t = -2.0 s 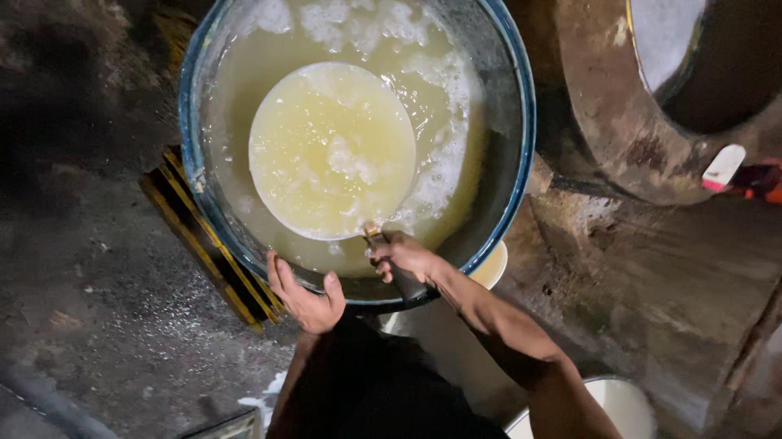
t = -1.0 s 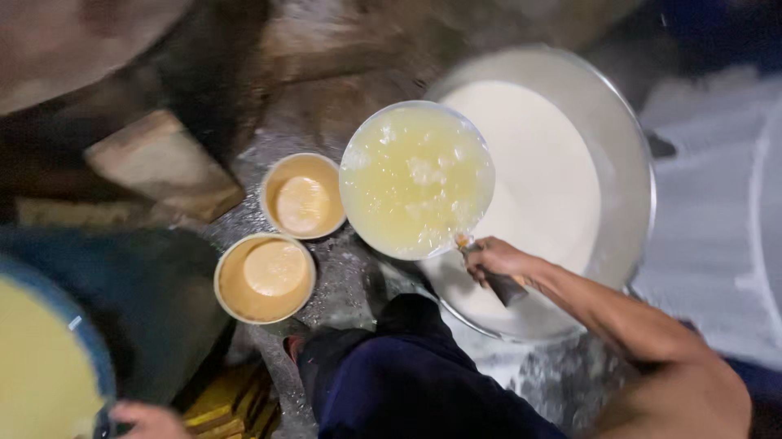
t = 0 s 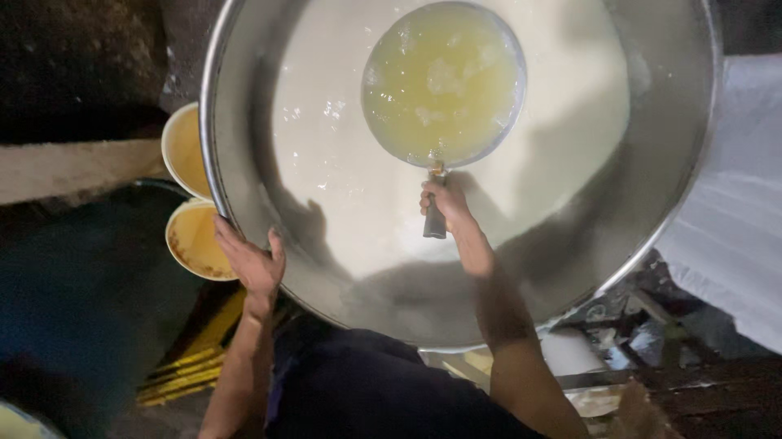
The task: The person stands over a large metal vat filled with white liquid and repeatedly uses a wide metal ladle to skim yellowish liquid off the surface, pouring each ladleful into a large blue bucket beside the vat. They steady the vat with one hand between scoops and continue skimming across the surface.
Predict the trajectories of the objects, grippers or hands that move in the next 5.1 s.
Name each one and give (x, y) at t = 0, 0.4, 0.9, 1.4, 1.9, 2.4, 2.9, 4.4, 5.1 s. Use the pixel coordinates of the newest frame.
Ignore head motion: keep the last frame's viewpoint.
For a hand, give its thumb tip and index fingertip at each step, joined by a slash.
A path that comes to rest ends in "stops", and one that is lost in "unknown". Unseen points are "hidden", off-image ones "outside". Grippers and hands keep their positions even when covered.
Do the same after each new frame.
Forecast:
wide metal ladle: (444, 88) (468, 92) (682, 140) outside outside outside outside (401, 114) (432, 101)
left hand: (272, 230)/(214, 217) (271, 228)/(208, 213) (253, 236)/(196, 207) (40, 406)/(7, 414) outside outside outside (253, 235)/(197, 213) (251, 223)/(195, 204)
right hand: (423, 183)/(424, 182) (450, 185)/(453, 185) (599, 225)/(620, 216) (165, 232)/(160, 217) outside (34, 369)/(38, 363) outside (390, 208)/(395, 208) (416, 193)/(419, 192)

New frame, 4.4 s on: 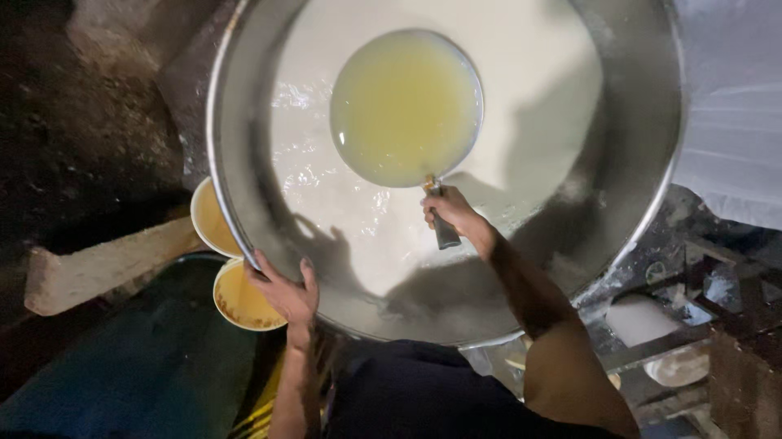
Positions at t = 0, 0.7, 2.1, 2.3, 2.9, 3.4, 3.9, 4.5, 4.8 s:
wide metal ladle: (407, 111) (432, 90) (311, 138) (331, 174) (415, 221) (490, 246) (539, 225) (535, 158) (532, 183)
left hand: (305, 259)/(253, 250) (301, 249)/(249, 243) (277, 243)/(255, 231) (273, 244)/(249, 232) (268, 243)/(245, 232) (260, 247)/(235, 237) (253, 259)/(228, 245) (243, 269)/(223, 257) (242, 269)/(220, 257)
right hand: (422, 202)/(427, 200) (444, 180)/(446, 179) (372, 200)/(384, 175) (384, 232)/(392, 208) (448, 276)/(460, 256) (529, 291)/(544, 275) (586, 281)/(595, 263) (513, 205)/(543, 199) (510, 217)/(529, 229)

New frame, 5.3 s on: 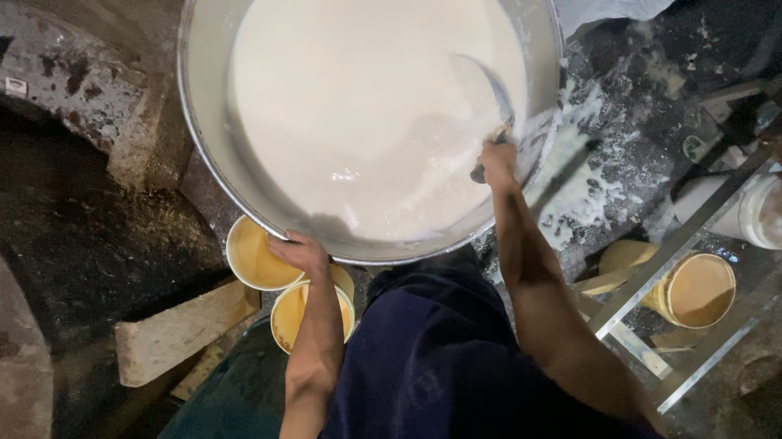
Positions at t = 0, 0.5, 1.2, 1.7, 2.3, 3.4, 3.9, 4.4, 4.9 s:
wide metal ladle: (495, 91) (462, 102) (386, 105) (339, 136) (335, 179) (450, 190) (504, 175) (541, 170) (623, 160)
left hand: (285, 227)/(267, 225) (284, 226)/(267, 225) (285, 227)/(266, 223) (285, 227)/(264, 223) (290, 226)/(270, 224) (302, 221)/(275, 221) stops
right hand: (478, 127)/(480, 138) (456, 138)/(478, 145) (392, 141)/(414, 133) (362, 171)/(374, 153) (376, 203)/(374, 185) (494, 209)/(491, 191) (551, 185)/(547, 183) (622, 187)/(607, 169) (718, 158)/(708, 155)

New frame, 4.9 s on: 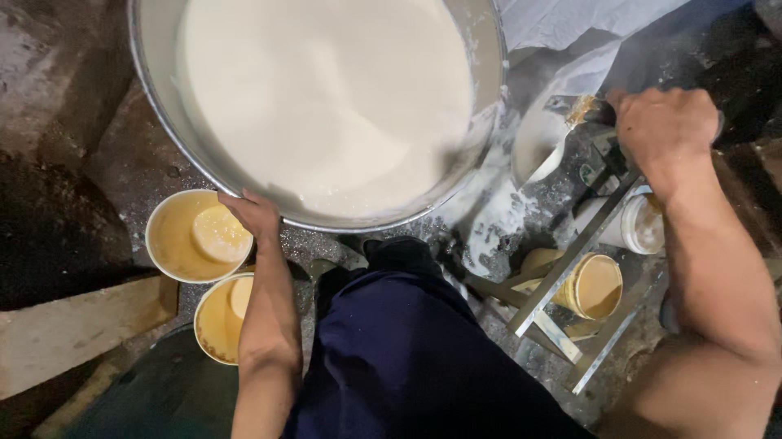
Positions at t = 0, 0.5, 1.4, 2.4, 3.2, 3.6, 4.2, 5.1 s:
wide metal ladle: (560, 116) (456, 42) (443, 108) (345, 78) (275, 125) (296, 150) (357, 161) (448, 158)
right hand: (633, 106)/(624, 109) (494, 104)/(508, 85) (425, 145)/(424, 154) (349, 122)/(371, 119) (314, 155)/(314, 132) (338, 179)/(334, 161) (400, 191)/(398, 180) (493, 174)/(493, 167)

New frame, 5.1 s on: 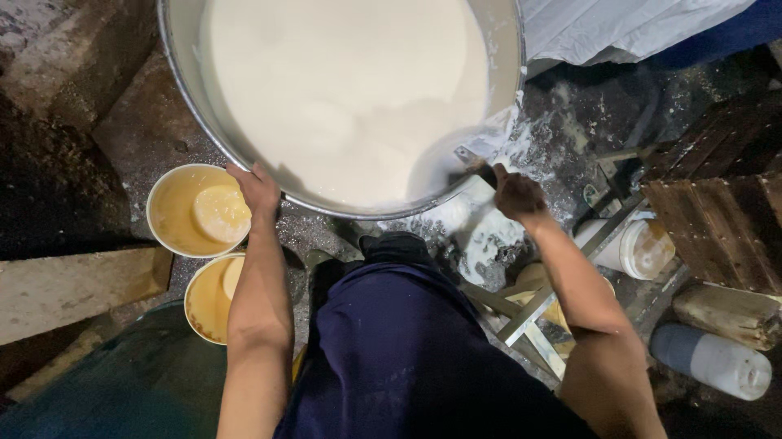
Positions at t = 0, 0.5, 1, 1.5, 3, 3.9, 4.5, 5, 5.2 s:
wide metal ladle: (456, 159) (493, 146) (571, 130) (464, 46) (349, 121) (352, 3) outside (278, 49) (273, 74)
left hand: (257, 160)/(231, 158) (255, 162)/(228, 156) (257, 167)/(225, 159) (252, 161)/(215, 153) (247, 168)/(222, 155) (250, 170)/(222, 156) (252, 177)/(226, 165) (254, 182)/(230, 172) (254, 183)/(232, 173)
right hand: (500, 178)/(500, 172) (558, 166)/(555, 164) (642, 142)/(631, 142) (483, 111)/(495, 105) (364, 179)/(373, 179) (353, 86)/(364, 79) (316, 55)/(326, 49) (315, 100)/(320, 86) (329, 118)/(329, 103)

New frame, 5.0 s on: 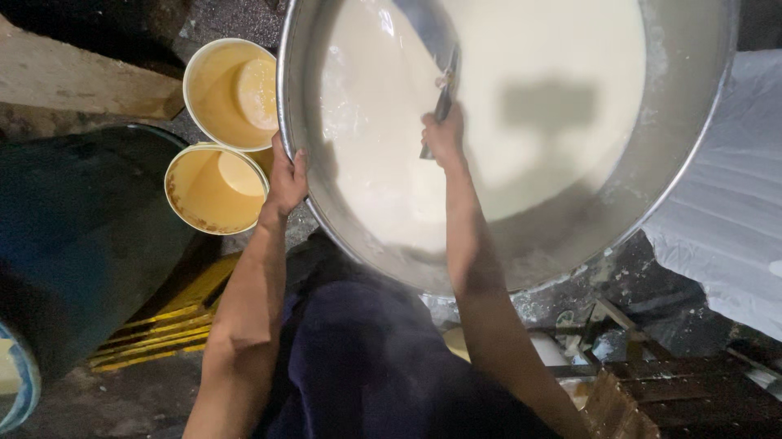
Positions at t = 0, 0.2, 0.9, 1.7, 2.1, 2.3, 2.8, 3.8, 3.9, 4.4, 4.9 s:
wide metal ladle: (430, 30) (404, 49) (427, 152) (501, 232) (579, 209) (619, 185) (557, 181) (522, 165) (524, 162) (540, 151) (577, 150)
left hand: (302, 147)/(288, 120) (302, 148)/(289, 121) (304, 141)/(289, 113) (308, 134)/(292, 103) (308, 132)/(289, 103) (308, 134)/(290, 103) (308, 140)/(294, 111) stops
right hand: (421, 110)/(438, 97) (419, 135)/(432, 118) (452, 213)/(466, 202) (529, 296)/(538, 246) (575, 327)/(585, 312) (573, 292)/(562, 278) (504, 244)/(504, 250) (484, 263)/(479, 256) (485, 263)/(480, 256) (491, 266)/(487, 257) (509, 267)/(507, 254)

